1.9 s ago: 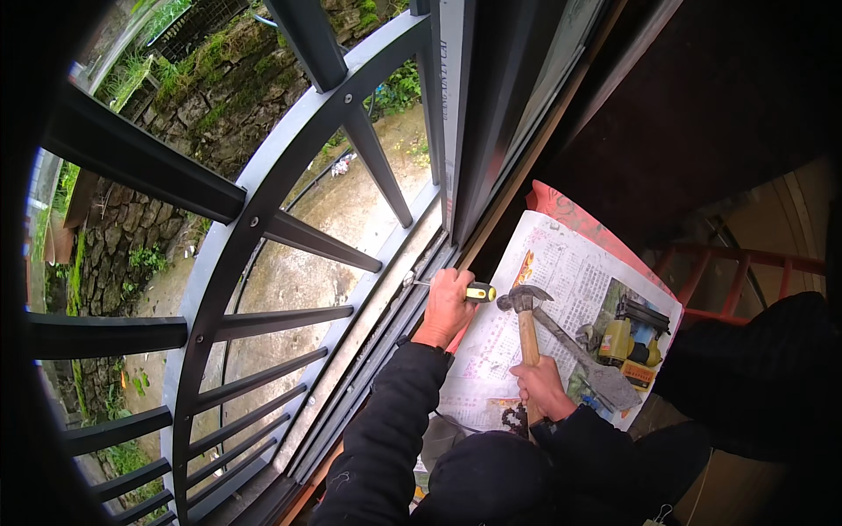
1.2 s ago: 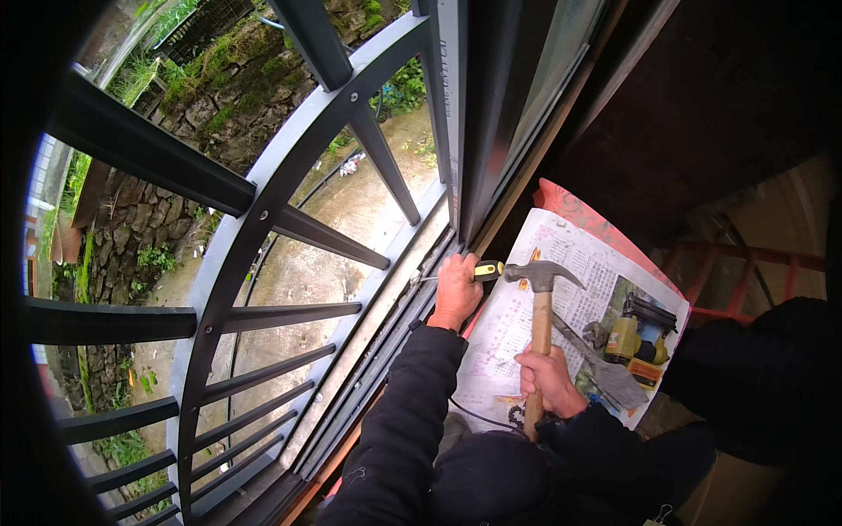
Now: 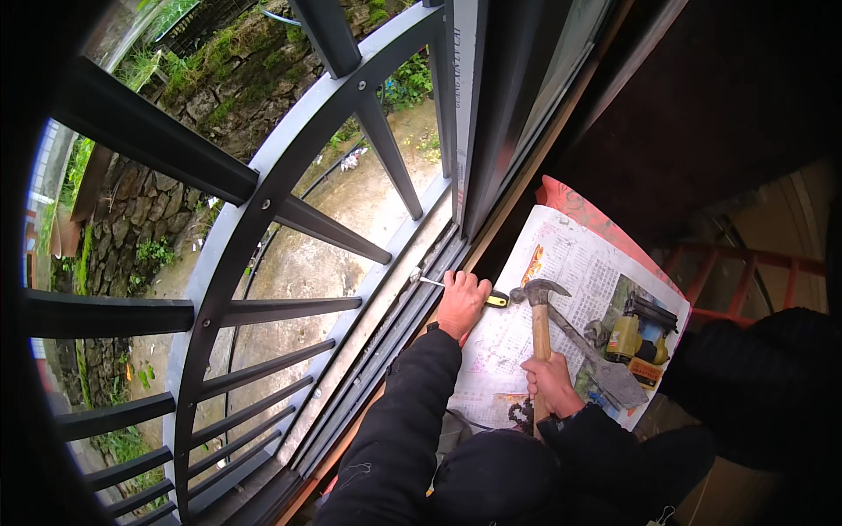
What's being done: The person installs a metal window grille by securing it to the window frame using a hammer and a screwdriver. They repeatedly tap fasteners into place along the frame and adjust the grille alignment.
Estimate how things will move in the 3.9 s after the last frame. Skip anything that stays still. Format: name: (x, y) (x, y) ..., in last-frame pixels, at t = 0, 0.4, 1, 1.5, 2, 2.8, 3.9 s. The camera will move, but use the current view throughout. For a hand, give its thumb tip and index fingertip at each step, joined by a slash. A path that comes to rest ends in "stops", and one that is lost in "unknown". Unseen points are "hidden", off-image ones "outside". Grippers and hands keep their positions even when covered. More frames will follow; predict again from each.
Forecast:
claw hammer with wooden handle: (541, 333) (541, 334) (574, 311) (569, 314) (543, 330) (551, 331) (587, 299)
yellow and black screwdriver: (471, 292) (473, 286) (471, 274) (468, 272) (471, 285) (469, 271) (467, 266)
left hand: (475, 295)/(480, 292) (479, 291)/(483, 281) (475, 277)/(480, 268) (471, 275)/(476, 264) (480, 292)/(484, 283) (475, 275)/(476, 266) (472, 272)/(473, 263)
right hand: (522, 364)/(529, 366) (523, 364)/(530, 366) (544, 346)/(549, 352) (538, 347)/(543, 350) (520, 365)/(526, 367) (531, 357)/(536, 363) (551, 327)/(554, 330)

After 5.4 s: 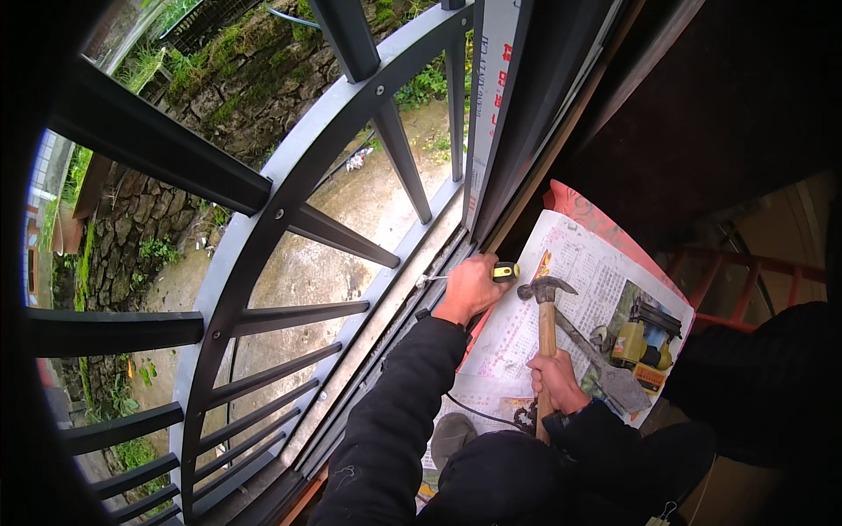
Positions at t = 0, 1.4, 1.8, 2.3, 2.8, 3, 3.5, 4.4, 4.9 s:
claw hammer with wooden handle: (547, 334) (634, 291) (554, 315) (522, 329) (549, 331) (545, 331) (547, 330) (521, 322) (560, 323)
yellow and black screwdriver: (480, 274) (472, 265) (466, 267) (464, 263) (467, 266) (450, 323) (473, 274) (452, 278) (493, 374)
left hand: (514, 279)/(494, 270) (479, 271)/(473, 263) (472, 269)/(466, 262) (474, 266)/(465, 257) (479, 268)/(470, 265) (472, 314)/(456, 316) (475, 277)/(473, 271) (459, 281)/(455, 276) (494, 377)/(492, 368)
right hand: (529, 363)/(533, 363) (610, 300)/(608, 305) (533, 330)/(539, 333) (506, 354)/(512, 355) (530, 352)/(536, 355) (525, 351)/(529, 353) (526, 349)/(533, 352) (502, 332)/(508, 334) (540, 332)/(545, 333)

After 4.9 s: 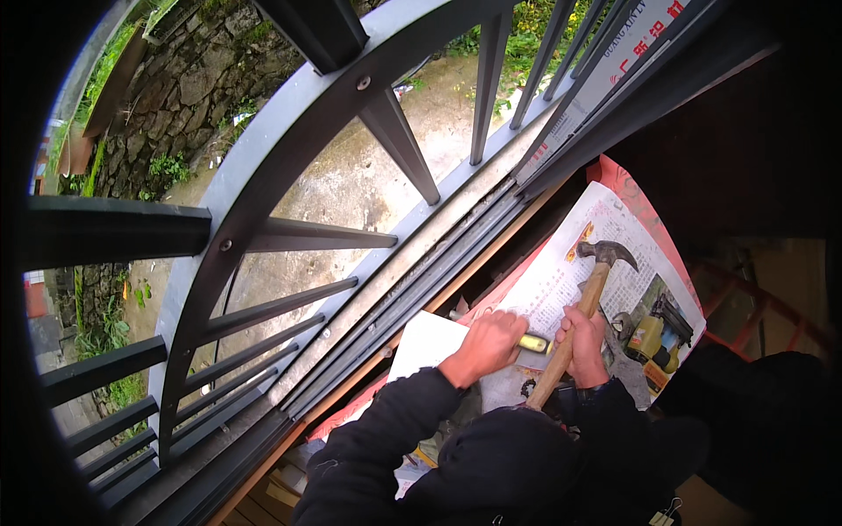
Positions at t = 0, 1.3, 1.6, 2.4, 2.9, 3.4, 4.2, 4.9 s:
claw hammer with wooden handle: (589, 300) (581, 292) (582, 289) (584, 296) (580, 295) (586, 296) (585, 300) (600, 313)
yellow and black screwdriver: (512, 338) (384, 356) (375, 301) (500, 256) (493, 262) (520, 268) (520, 219) (516, 225)
left hand: (512, 341)/(513, 331) (389, 359)/(389, 342) (376, 303)/(371, 266) (514, 270)/(513, 252) (503, 269)/(504, 255) (520, 273)/(530, 260) (537, 230)/(527, 210) (534, 225)/(523, 220)
right hand: (568, 304)/(573, 307) (556, 303)/(558, 302) (558, 299)/(560, 299) (560, 311)/(567, 308) (554, 311)/(562, 308) (562, 310)/(568, 309) (562, 318)/(569, 314) (556, 320)/(564, 332)

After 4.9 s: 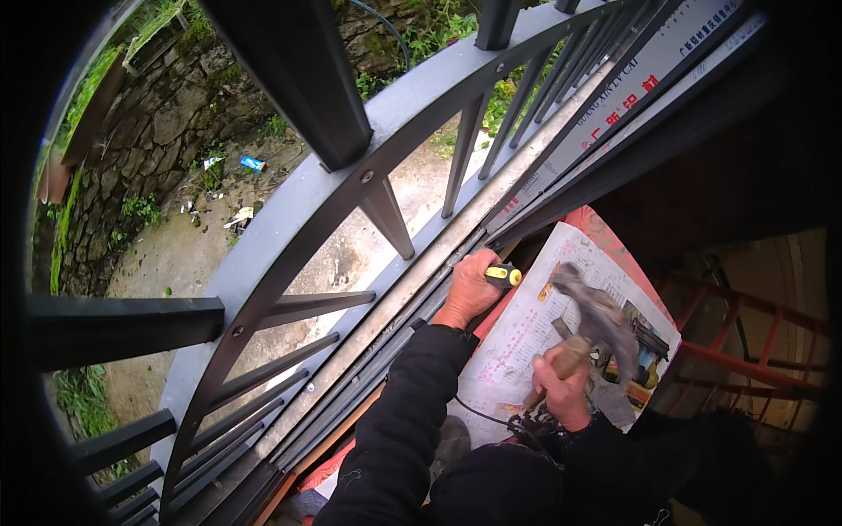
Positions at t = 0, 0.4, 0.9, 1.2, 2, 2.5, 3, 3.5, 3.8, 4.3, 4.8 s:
claw hammer with wooden handle: (576, 347) (606, 338) (576, 351) (584, 376) (552, 318) (552, 321) (565, 333) (577, 359) (602, 369) (574, 345) (571, 347)
yellow and black screwdriver: (488, 272) (485, 279) (491, 279) (485, 263) (475, 262) (483, 267) (497, 291) (489, 275) (490, 267) (483, 274) (497, 276)
left hand: (505, 271)/(494, 267) (508, 273)/(491, 273) (516, 273)/(498, 273) (508, 253)/(486, 259) (499, 254)/(481, 257) (503, 260)/(489, 260) (514, 290)/(501, 287) (512, 265)/(492, 270) (510, 256)/(491, 261) (506, 263)/(489, 267) (518, 269)/(500, 271)
right hand: (535, 359)/(544, 368) (558, 356)/(567, 365) (535, 377)/(542, 383) (536, 382)/(544, 388) (522, 345)/(530, 356) (523, 342)/(534, 358) (533, 355)/(541, 369) (537, 374)/(548, 385) (551, 372)/(561, 381) (536, 361)/(547, 372) (534, 367)/(544, 374)

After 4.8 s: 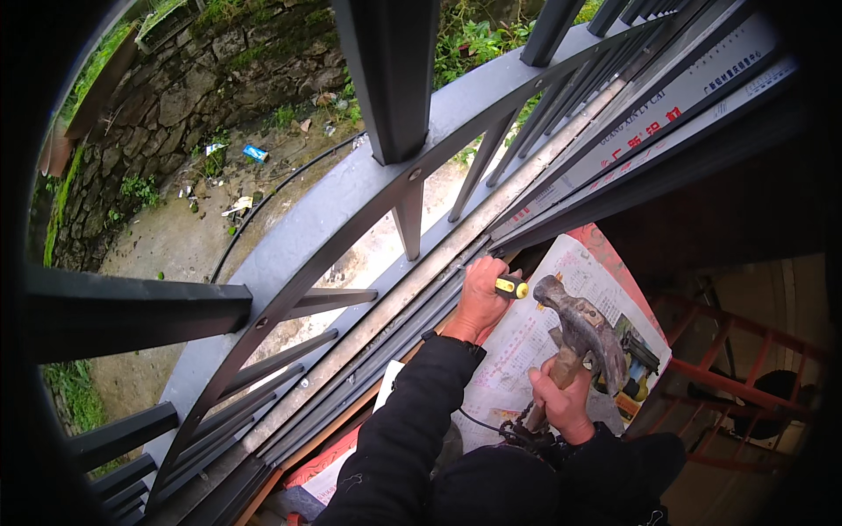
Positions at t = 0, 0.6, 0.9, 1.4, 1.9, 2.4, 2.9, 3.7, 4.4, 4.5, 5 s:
claw hammer with wooden handle: (570, 355) (654, 402) (564, 327) (588, 330) (606, 338) (632, 357) (630, 371) (543, 359) stops
yellow and black screwdriver: (499, 283) (492, 273) (491, 276) (498, 278) (497, 278) (499, 281) (493, 272) (454, 314) (491, 307) (492, 294) (495, 291)
left hand: (521, 277)/(503, 277) (512, 265)/(493, 267) (511, 267)/(494, 269) (515, 274)/(500, 273) (513, 273)/(500, 271) (517, 276)/(502, 275) (504, 269)/(498, 263) (477, 308)/(463, 307) (503, 300)/(493, 296) (509, 291)/(499, 286) (508, 285)/(499, 282)
right hand: (532, 373)/(542, 381) (587, 392)/(596, 399) (529, 350)/(538, 364) (546, 359)/(558, 367) (557, 356)/(566, 364) (584, 358)/(589, 369) (573, 364)/(580, 378) (525, 381)/(529, 388) stops

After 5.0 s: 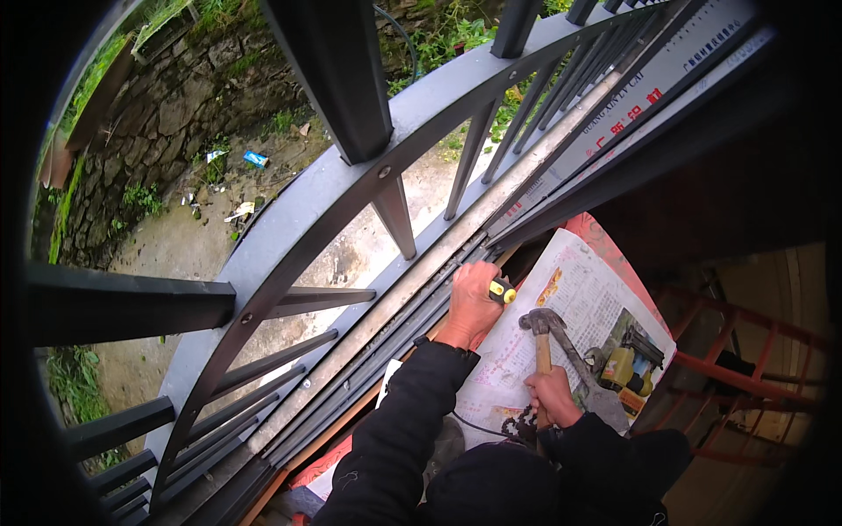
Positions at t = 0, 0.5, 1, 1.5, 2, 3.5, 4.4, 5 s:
claw hammer with wooden handle: (543, 355) (543, 354) (544, 356) (545, 357) (545, 355) (623, 337) (565, 345) (561, 348)
yellow and black screwdriver: (493, 288) (496, 300) (496, 299) (489, 282) (495, 277) (483, 268) (482, 287) (484, 284)
left hand: (506, 281)/(497, 279) (509, 292)/(498, 291) (511, 291)/(499, 290) (505, 273)/(494, 273) (511, 266)/(500, 268) (499, 258)/(486, 260) (500, 275)/(487, 278) (503, 273)/(491, 275)
right hand: (527, 379)/(532, 384) (527, 378)/(531, 383) (527, 380)/(531, 384) (528, 380)/(533, 384) (529, 379)/(535, 384) (572, 350)/(581, 358) (528, 368)/(539, 378) (523, 372)/(538, 380)

